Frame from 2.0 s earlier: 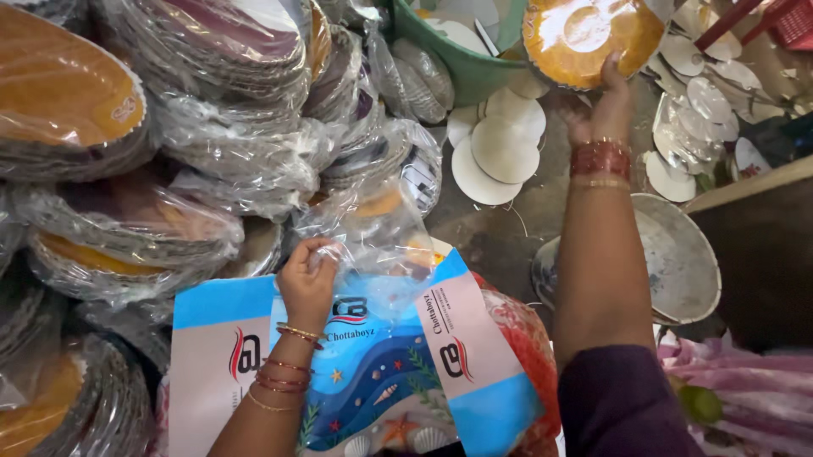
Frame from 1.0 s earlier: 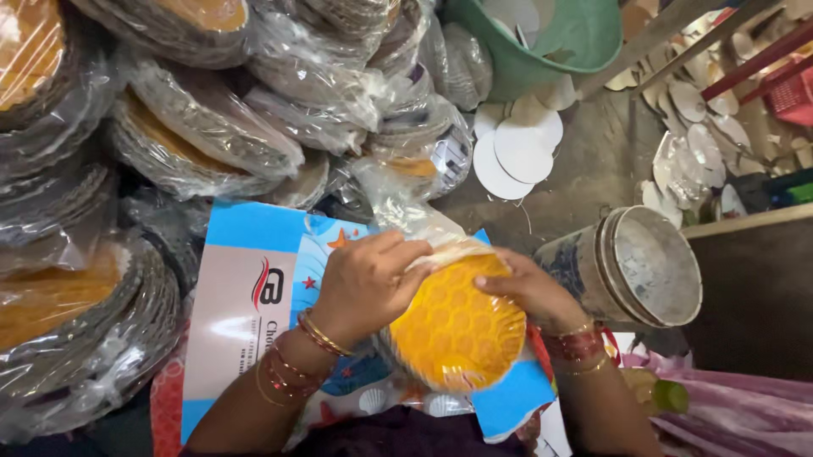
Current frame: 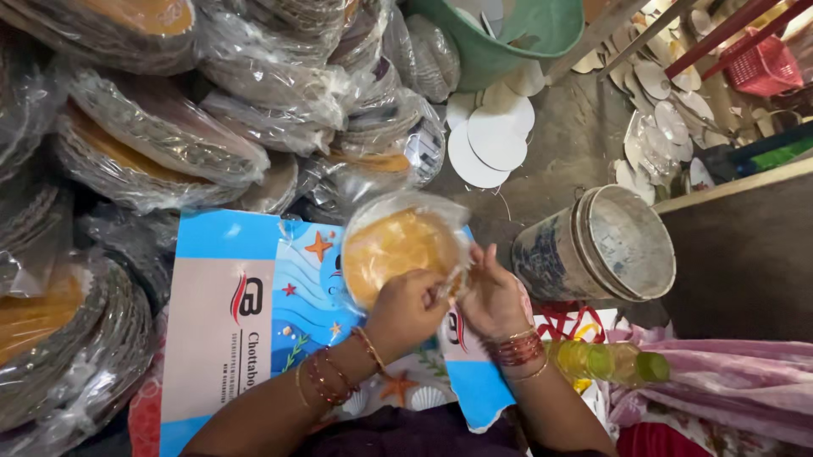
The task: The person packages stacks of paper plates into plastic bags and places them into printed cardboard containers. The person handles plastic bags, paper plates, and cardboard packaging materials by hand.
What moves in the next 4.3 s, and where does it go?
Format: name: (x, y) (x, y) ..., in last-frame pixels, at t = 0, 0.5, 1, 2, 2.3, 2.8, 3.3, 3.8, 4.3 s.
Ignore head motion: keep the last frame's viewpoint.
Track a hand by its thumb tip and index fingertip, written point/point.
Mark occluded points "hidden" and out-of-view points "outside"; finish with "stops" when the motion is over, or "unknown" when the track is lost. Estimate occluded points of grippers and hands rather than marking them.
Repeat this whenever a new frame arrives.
stack of yellow paper plates: (399, 256) (402, 267) (391, 266) (395, 261) (395, 268) (425, 392) (452, 314) (398, 333) (415, 331)
clear plastic bag: (404, 244) (405, 270) (399, 266) (400, 264) (406, 278) (449, 359) (437, 314) (411, 329) (422, 336)
left hand: (450, 300)/(444, 287) (383, 244)/(396, 244) (410, 265)/(405, 220) (344, 246)/(337, 257) (319, 299)/(309, 304) (418, 331)/(442, 334) (342, 295)/(326, 318) (349, 286)/(379, 290) (328, 288)/(359, 283)
right hand: (484, 256)/(465, 240) (460, 261)/(445, 248) (454, 279)/(447, 241) (476, 266)/(471, 264) (509, 288)/(506, 281) (503, 379)/(492, 370) (532, 345)/(512, 327) (519, 355)/(500, 338) (478, 383)/(469, 366)

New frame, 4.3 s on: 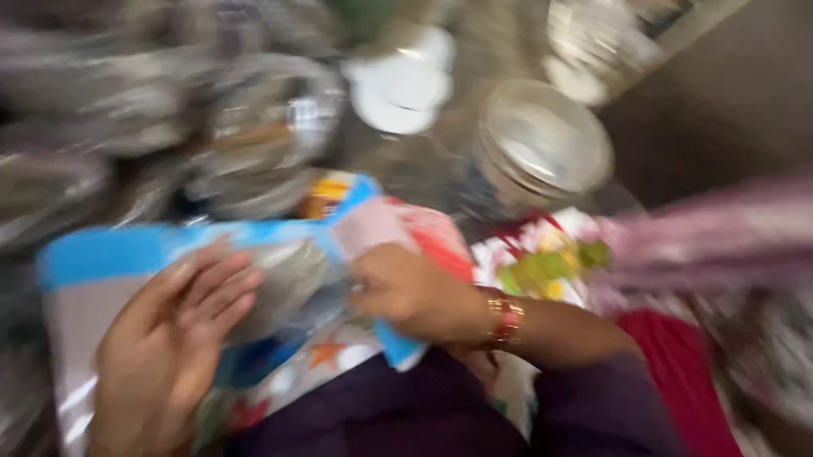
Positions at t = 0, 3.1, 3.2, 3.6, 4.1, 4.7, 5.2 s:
stack of yellow paper plates: (290, 289) hidden hidden (290, 233) (325, 278) (376, 344) (310, 343)
clear plastic bag: (299, 292) hidden hidden (292, 229) (324, 271) (372, 334) (309, 328)
right hand: (367, 319)/(350, 305) (264, 254)/(262, 245) (264, 260)/(261, 245) (229, 271)/(219, 272) (250, 284)/(235, 262) (323, 270)/(314, 261) (338, 290)/(320, 269)

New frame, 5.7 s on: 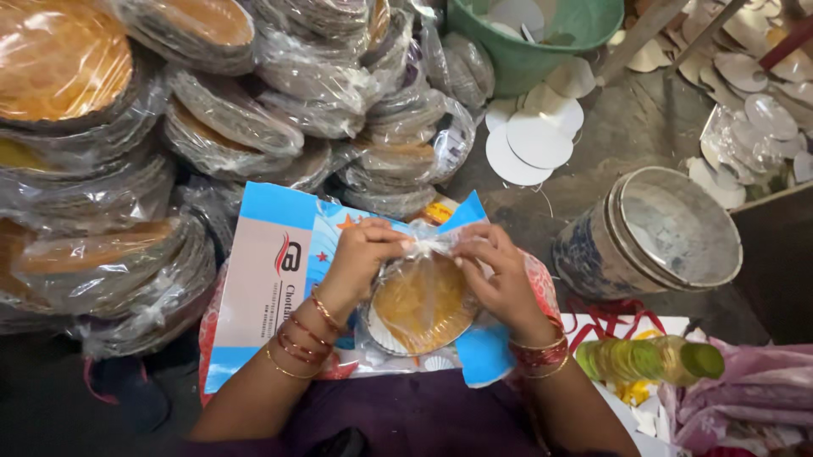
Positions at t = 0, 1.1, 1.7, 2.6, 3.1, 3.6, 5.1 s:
blue printed cardboard box sheet: (349, 292) (349, 292) (349, 292) (388, 262) (383, 285) (396, 248) (442, 238)
left hand: (410, 247)/(412, 242) (354, 222)/(357, 226) (301, 213)/(294, 206) (266, 246)/(213, 216) (292, 262)/(271, 229) (470, 305)/(483, 289) (480, 315)/(496, 299)
right hand: (458, 264)/(460, 244) (357, 62)/(361, 43) (512, 276)/(512, 272) (558, 309)/(569, 287) (557, 279)/(558, 262) (610, 239)/(620, 237) (768, 201)/(754, 200)

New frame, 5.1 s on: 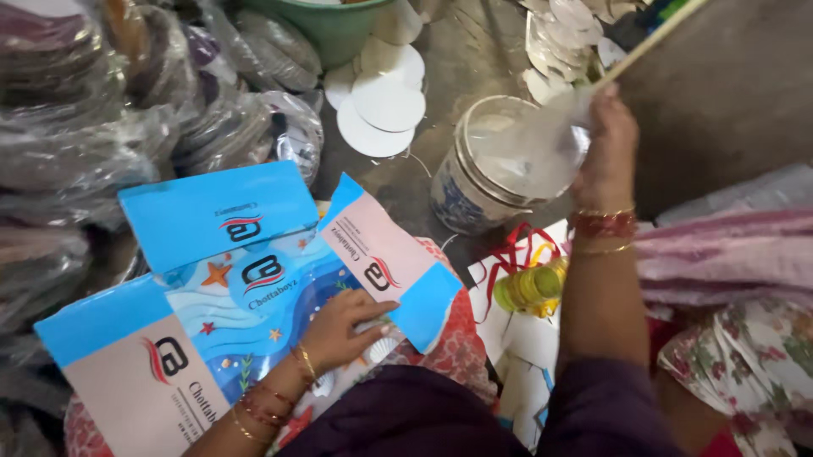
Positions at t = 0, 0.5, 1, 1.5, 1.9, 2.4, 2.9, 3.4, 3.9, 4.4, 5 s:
clear plastic bag: (540, 146) (253, 270) (223, 313) (216, 294) (215, 293) (214, 293) (264, 288) (289, 267) (209, 292) (218, 286) (230, 293)
left hand: (384, 331)/(393, 306) (204, 272)/(205, 257) (277, 337)/(247, 295) (219, 337)/(199, 332) (216, 329)/(185, 331) (203, 349)/(196, 330) (282, 386)/(289, 357) (273, 324)/(266, 319) (226, 302)/(211, 293) (204, 289)/(182, 282) (163, 314)/(160, 327)
right hand: (590, 99)/(578, 101) (315, 262)/(309, 266) (296, 294)/(272, 287) (281, 282)/(274, 292) (267, 301)/(261, 299) (287, 307)/(278, 295) (279, 292)/(266, 241) (333, 297)/(314, 229) (322, 353)/(276, 327) (318, 280)/(319, 253) (323, 286)/(321, 257)

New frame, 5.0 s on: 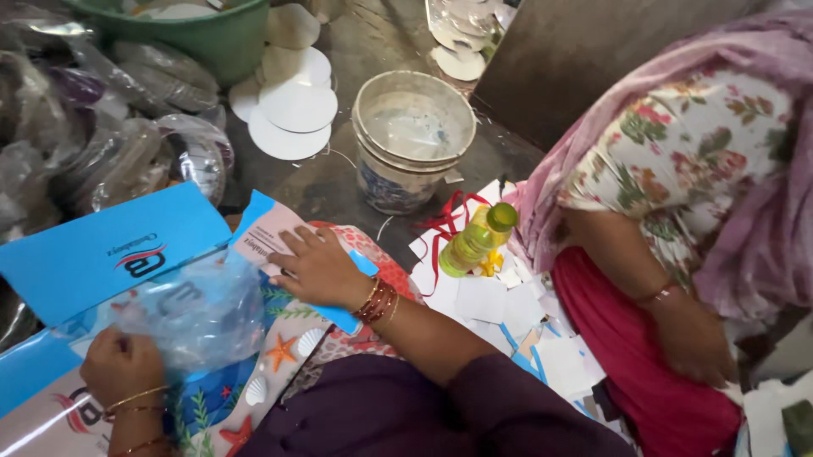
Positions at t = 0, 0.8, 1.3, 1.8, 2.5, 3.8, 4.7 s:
clear plastic bag: (197, 315) (193, 288) (192, 288) (183, 272) (199, 331) (206, 333) (197, 331)
left hand: (131, 344)/(130, 358) (211, 242)/(206, 257) (232, 222)/(224, 238) (93, 273)/(107, 283) (115, 278)/(127, 280) (121, 279)/(132, 283) (123, 276)/(135, 282)
right hand: (275, 284)/(270, 258) (265, 276)/(262, 251) (267, 275)/(264, 250) (297, 275)/(291, 243) (218, 181)/(215, 161) (283, 181)/(282, 185) (276, 183)/(276, 188)

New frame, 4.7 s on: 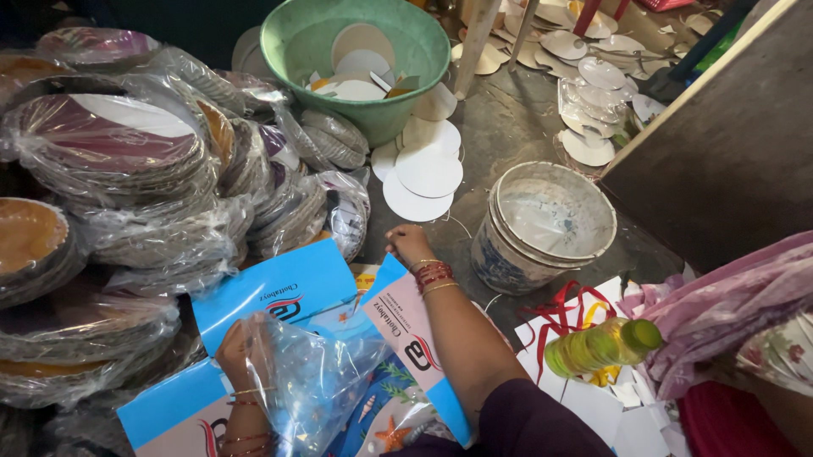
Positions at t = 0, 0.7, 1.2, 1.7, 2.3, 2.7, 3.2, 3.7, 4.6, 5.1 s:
left hand: (264, 314)/(269, 318) (263, 315)/(267, 317) (263, 313)/(266, 316) (265, 314)/(268, 321) (265, 313)/(268, 320) (265, 312)/(266, 319) (266, 313)/(267, 318) (268, 315)/(264, 330) (268, 315)/(262, 334) (260, 316)/(256, 338)

